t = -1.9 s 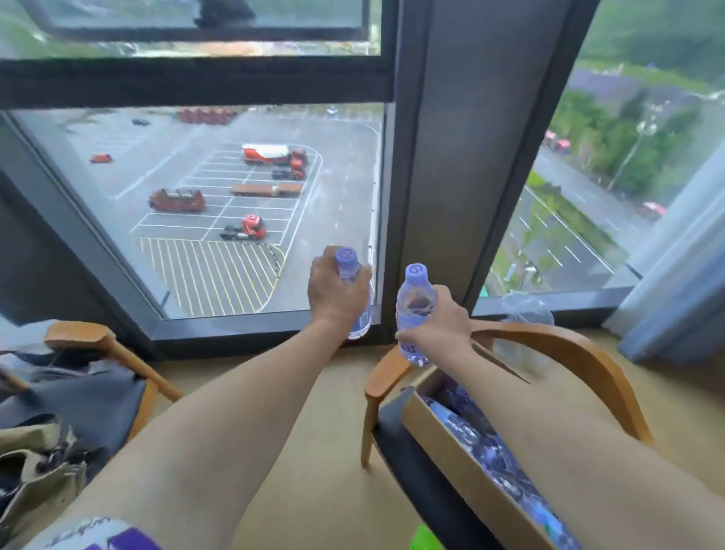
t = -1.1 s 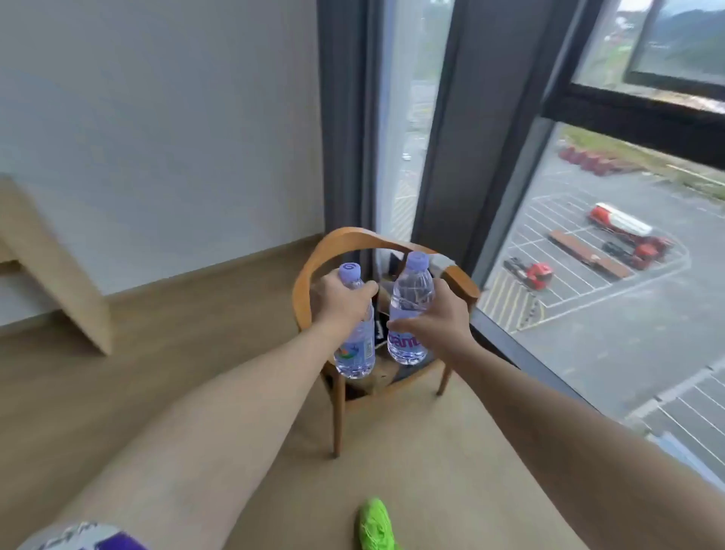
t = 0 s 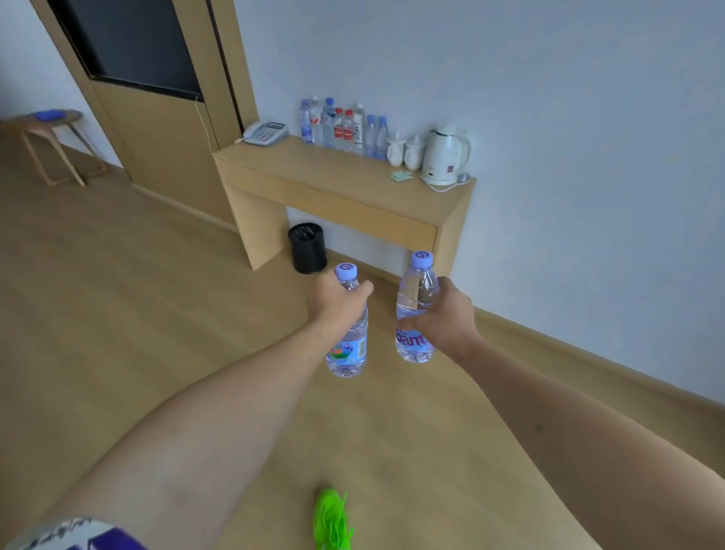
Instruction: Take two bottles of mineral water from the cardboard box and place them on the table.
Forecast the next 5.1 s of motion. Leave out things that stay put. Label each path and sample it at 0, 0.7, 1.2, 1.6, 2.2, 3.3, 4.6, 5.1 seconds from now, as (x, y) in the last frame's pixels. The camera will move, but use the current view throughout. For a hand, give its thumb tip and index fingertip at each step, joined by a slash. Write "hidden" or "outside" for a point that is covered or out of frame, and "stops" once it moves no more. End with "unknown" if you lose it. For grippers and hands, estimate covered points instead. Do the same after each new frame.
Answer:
purple-capped water bottle: (347, 322) (295, 191) (290, 151) (276, 140) (276, 124) (284, 108) (285, 105) (282, 102)
purple-capped water bottle: (417, 308) (340, 189) (325, 152) (306, 144) (298, 132) (298, 130) (292, 124) (289, 122)
left hand: (362, 286)/(350, 292) (305, 171)/(297, 173) (297, 134)/(292, 136) (284, 127)/(278, 128) (281, 116)/(279, 120) (296, 112)/(292, 114) (296, 108)/(292, 109) (296, 107)/(288, 103)
right hand: (397, 324)/(421, 293) (325, 193)/(341, 178) (313, 154)/(326, 142) (294, 144)/(307, 136) (286, 132)/(300, 124) (286, 127)/(299, 123) (286, 118)/(295, 113) (282, 114)/(291, 112)

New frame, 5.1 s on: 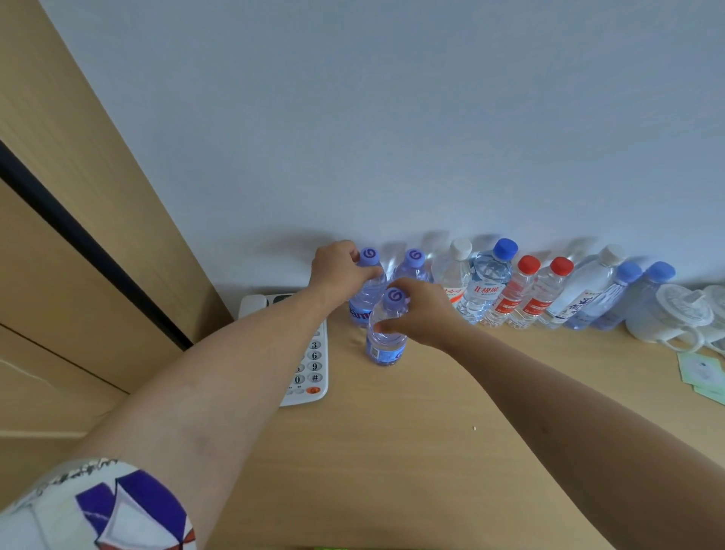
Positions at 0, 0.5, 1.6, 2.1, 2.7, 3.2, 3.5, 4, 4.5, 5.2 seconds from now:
purple-capped water bottle: (367, 289) (366, 288) (364, 284) (362, 279) (402, 309) (453, 347) hidden hidden hidden hidden
purple-capped water bottle: (389, 327) (389, 323) (375, 323) (367, 324) (370, 328) (370, 328) hidden hidden hidden hidden
left hand: (380, 270)/(354, 267) (386, 272)/(357, 266) (376, 274)/(365, 260) (368, 275)/(362, 258) (400, 246)/(387, 218) outside outside unknown
right hand: (379, 326)/(391, 303) (382, 315)/(388, 293) (372, 310)/(382, 296) (355, 314)/(377, 294) (436, 326)/(462, 288) outside outside unknown

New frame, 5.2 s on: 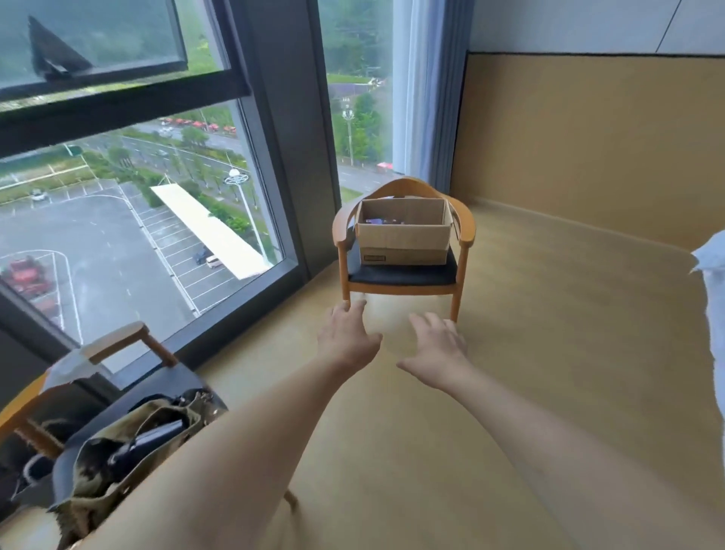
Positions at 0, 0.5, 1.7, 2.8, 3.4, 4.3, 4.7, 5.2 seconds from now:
purple-capped water bottle: hidden hidden (384, 231) (389, 214) (338, 183) (284, 499) outside hidden
purple-capped water bottle: hidden hidden (428, 230) (414, 211) (364, 175) (288, 396) outside hidden
left hand: (379, 332)/(361, 298) (372, 211)/(366, 198) (398, 231)/(390, 229) (390, 216)/(386, 212) (348, 181)/(336, 177) (276, 450)/(237, 522) outside unknown
right hand: (396, 358)/(410, 313) (383, 231)/(398, 212) (417, 233)/(417, 233) (407, 210)/(408, 212) (359, 175)/(360, 174) (293, 406)/(271, 403) outside unknown

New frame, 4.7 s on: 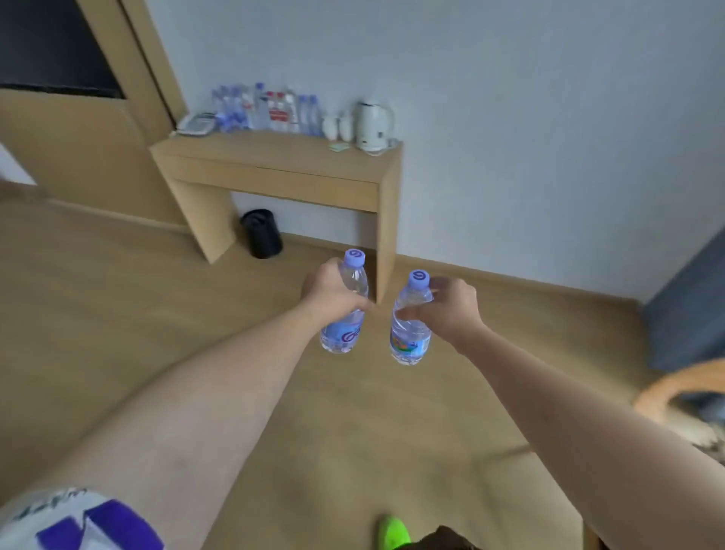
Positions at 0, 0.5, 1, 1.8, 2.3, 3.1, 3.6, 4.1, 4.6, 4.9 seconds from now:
purple-capped water bottle: (346, 303) (256, 228) (220, 152) (208, 113) (215, 110) (227, 106) (223, 101) stops
purple-capped water bottle: (411, 318) (294, 219) (249, 150) (231, 111) (232, 108) (237, 102) stops
left hand: (377, 305)/(352, 280) (279, 223)/(257, 212) (240, 149)/(223, 140) (222, 111)/(211, 107) (225, 113)/(223, 108) (236, 111)/(235, 106) (227, 101)/(231, 97) stops
right hand: (399, 313)/(410, 298) (286, 221)/(294, 215) (245, 151)/(258, 150) (225, 115)/(237, 113) (230, 111)/(241, 110) (235, 106)/(245, 104) (236, 103)/(244, 100) stops

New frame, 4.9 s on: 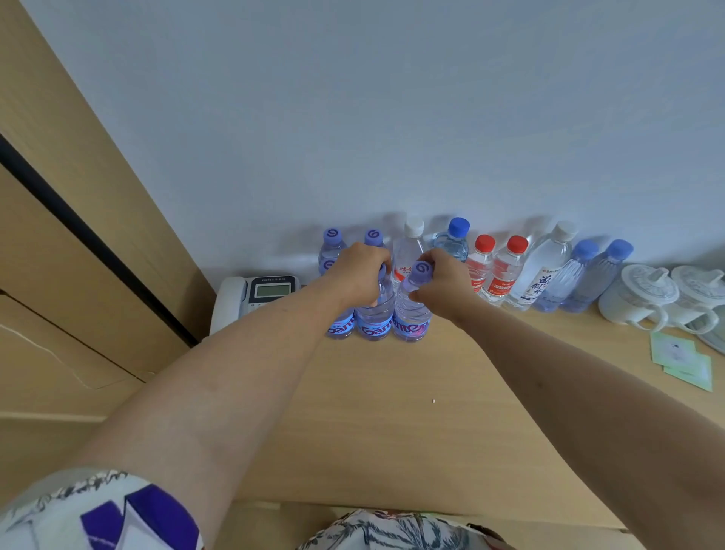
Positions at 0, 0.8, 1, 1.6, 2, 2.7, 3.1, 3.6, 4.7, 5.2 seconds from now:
left hand: (368, 288)/(382, 274) (371, 279)/(384, 267) (371, 281)/(382, 268) (373, 289)/(386, 269) (372, 282)/(358, 244) (342, 285)/(346, 262) (401, 264)/(404, 231) outside unknown
right hand: (412, 292)/(421, 268) (410, 285)/(419, 273) (416, 286)/(414, 270) (422, 284)/(416, 268) (411, 282)/(414, 268) (405, 281)/(412, 265) (448, 280)/(475, 241) outside unknown

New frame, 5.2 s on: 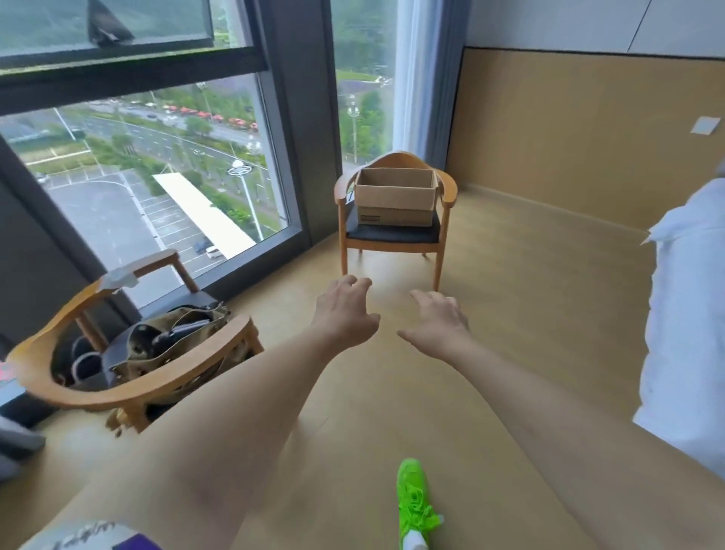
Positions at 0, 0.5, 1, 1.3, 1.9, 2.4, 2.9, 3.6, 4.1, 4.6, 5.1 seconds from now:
purple-capped water bottle: hidden (379, 191) (379, 191) (379, 191) (379, 191) (379, 190) (378, 193) (371, 151) (297, 135) (258, 182) (335, 262)
purple-capped water bottle: hidden hidden hidden hidden (413, 180) (415, 203) (415, 206) (391, 155) (327, 126) (274, 159) (306, 235)
left hand: (377, 313)/(368, 280) (395, 205)/(389, 190) (383, 168)/(380, 160) (381, 158)/(379, 152) (387, 171)/(385, 170) (383, 193)/(385, 188) (378, 194)/(385, 189) (376, 150)/(370, 143) (310, 130)/(293, 121) (268, 171)/(245, 169) (321, 246)/(319, 259)
right hand: (395, 326)/(412, 293) (409, 204)/(420, 190) (397, 170)/(406, 164) (396, 164)/(405, 158) (403, 179)/(410, 180) (408, 204)/(409, 202) (410, 206)/(410, 203) (384, 155)/(389, 148) (319, 133)/(320, 124) (274, 169)/(259, 161) (321, 242)/(285, 237)

